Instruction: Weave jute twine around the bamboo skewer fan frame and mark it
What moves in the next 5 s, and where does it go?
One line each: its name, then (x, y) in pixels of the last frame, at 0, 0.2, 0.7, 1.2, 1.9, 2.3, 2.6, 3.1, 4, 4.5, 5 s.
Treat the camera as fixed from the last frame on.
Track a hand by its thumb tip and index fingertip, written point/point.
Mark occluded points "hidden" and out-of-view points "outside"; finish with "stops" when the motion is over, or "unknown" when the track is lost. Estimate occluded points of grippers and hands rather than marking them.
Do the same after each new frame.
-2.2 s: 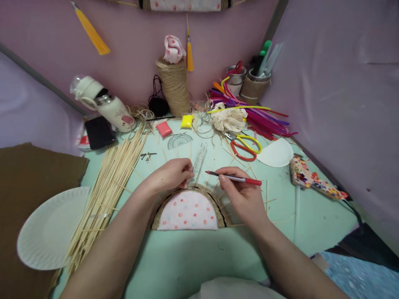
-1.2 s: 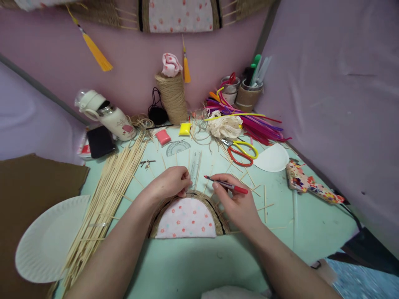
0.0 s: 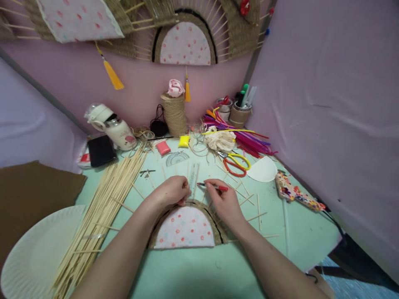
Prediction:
red pen: (213, 187) (213, 186) (214, 186) (213, 187) (213, 187) (216, 186) (228, 188) (237, 199) (234, 200) (228, 209) (228, 208)
clear plastic ruler: (193, 181) (193, 181) (193, 181) (193, 181) (194, 181) (193, 181) (193, 179) (209, 184) (209, 185) (208, 185) (205, 184)
left hand: (189, 193)/(187, 194) (189, 193)/(187, 194) (189, 193)/(187, 193) (189, 193)/(187, 194) (189, 193)/(187, 193) (189, 192)/(187, 193) (189, 187)/(187, 189) (201, 191)/(200, 193) (200, 193)/(199, 194) (198, 194)/(197, 196) (197, 195)/(196, 197)
right hand: (209, 184)/(205, 184) (209, 184)/(205, 184) (209, 184)/(205, 184) (209, 184)/(205, 184) (209, 184)/(205, 184) (213, 183)/(209, 182) (224, 184)/(219, 182) (232, 195)/(226, 192) (229, 197)/(223, 195) (222, 206)/(216, 209) (222, 204)/(217, 208)

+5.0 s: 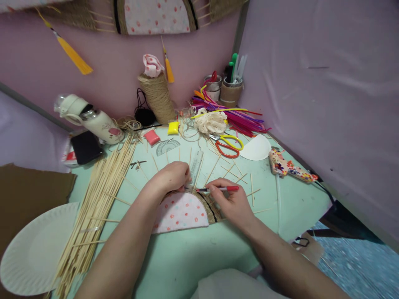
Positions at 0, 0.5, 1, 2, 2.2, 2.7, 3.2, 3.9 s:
red pen: (218, 189) (220, 170) (217, 171) stops
right hand: (212, 186)/(207, 191) (216, 167)/(211, 171) (212, 168)/(208, 172) stops

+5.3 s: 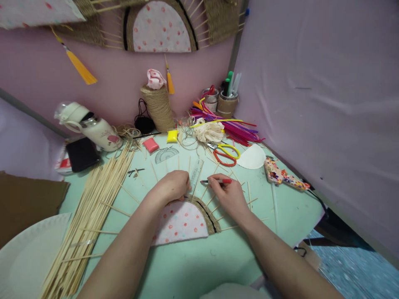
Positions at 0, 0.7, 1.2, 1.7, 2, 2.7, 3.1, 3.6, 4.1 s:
red pen: (216, 181) (246, 187) (244, 205) (243, 205) (242, 204) (245, 200) (241, 188) (232, 190) (230, 190)
clear plastic ruler: (195, 177) (193, 178) (207, 183) stops
left hand: (186, 189)/(187, 192) (188, 177)/(185, 181) (196, 189)/(198, 190) (194, 189)/(197, 190) stops
right hand: (212, 178)/(208, 182) (239, 185)/(233, 175) (236, 201)/(232, 197) (232, 200)/(230, 197) (232, 200)/(229, 197) (236, 194)/(233, 193) (232, 186)/(231, 184) (225, 189)/(222, 188) (224, 189)/(221, 188)

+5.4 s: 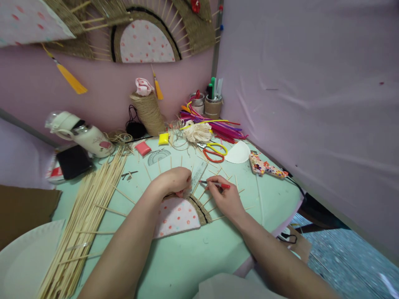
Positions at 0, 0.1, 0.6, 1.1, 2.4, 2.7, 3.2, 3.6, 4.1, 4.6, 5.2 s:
red pen: (215, 184) (215, 184) (216, 184) (216, 184) (216, 184) (224, 182) (230, 198) (194, 208) (184, 199) (217, 177) (211, 183)
clear plastic ruler: (198, 177) (198, 177) (197, 177) (198, 176) (198, 177) (194, 177) (205, 184) (187, 176) (182, 172) (186, 171) (191, 173)
bamboo skewer fan frame with polka-dot base: (175, 215) (175, 215) (175, 215) (175, 215) (175, 215) (175, 215) (175, 215) (172, 217) (165, 217) (171, 211) (171, 211)
left hand: (186, 188)/(188, 189) (186, 187)/(188, 189) (185, 187)/(188, 189) (185, 188)/(188, 189) (186, 188)/(188, 189) (186, 183)/(184, 184) (194, 187)/(195, 188) (181, 175)/(179, 176) (177, 174)/(172, 177) (179, 172)/(177, 174) (181, 181)/(182, 182)
right hand: (210, 183)/(207, 183) (210, 183)/(207, 183) (210, 183)/(208, 183) (211, 183)/(208, 183) (211, 182)/(209, 183) (219, 180)/(216, 179) (222, 197)/(218, 190) (181, 238)/(185, 213) (182, 232)/(177, 209) (209, 178)/(204, 172) (206, 180)/(199, 184)

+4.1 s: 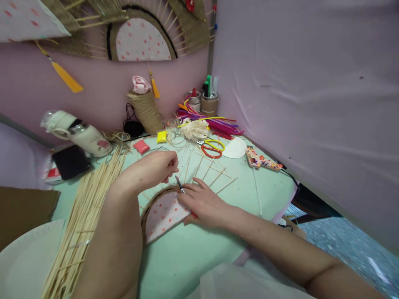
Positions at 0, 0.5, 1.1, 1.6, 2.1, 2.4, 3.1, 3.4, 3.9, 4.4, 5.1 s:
red pen: (184, 194) (216, 170) (209, 176) (210, 176) (210, 174) (208, 173) stops
clear plastic ruler: (181, 166) (186, 166) (190, 168) stops
bamboo skewer fan frame with polka-dot base: (166, 211) (173, 205) stops
left hand: (177, 168)/(172, 171) (179, 168)/(177, 169) (180, 177)/(182, 177) (181, 177)/(182, 178) (176, 178)/(179, 179) stops
right hand: (183, 224)/(177, 203) (208, 171)/(203, 166) (205, 174)/(198, 178) (206, 173)/(199, 177) (205, 172)/(201, 173) stops

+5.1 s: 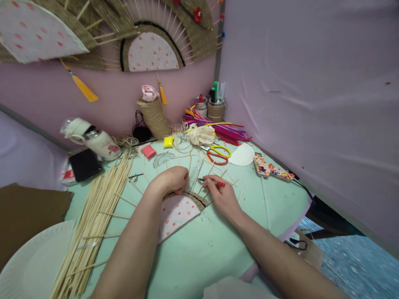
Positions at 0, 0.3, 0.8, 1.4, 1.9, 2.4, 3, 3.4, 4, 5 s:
red pen: (212, 182) (211, 181) (212, 181) (227, 185) (225, 186) (225, 187) (227, 183) (224, 186) (222, 186) (221, 187)
clear plastic ruler: (195, 174) (195, 175) (195, 174) (202, 177) stops
left hand: (183, 185)/(186, 186) (183, 185)/(186, 186) (183, 185)/(186, 186) (193, 185)/(193, 185) stops
right hand: (208, 179)/(203, 179) (207, 179)/(203, 179) (208, 179)/(203, 180) (224, 183)/(217, 179) (222, 185)/(215, 182) (222, 184)/(215, 181) (224, 179)/(218, 178) (219, 183)/(215, 183) stops

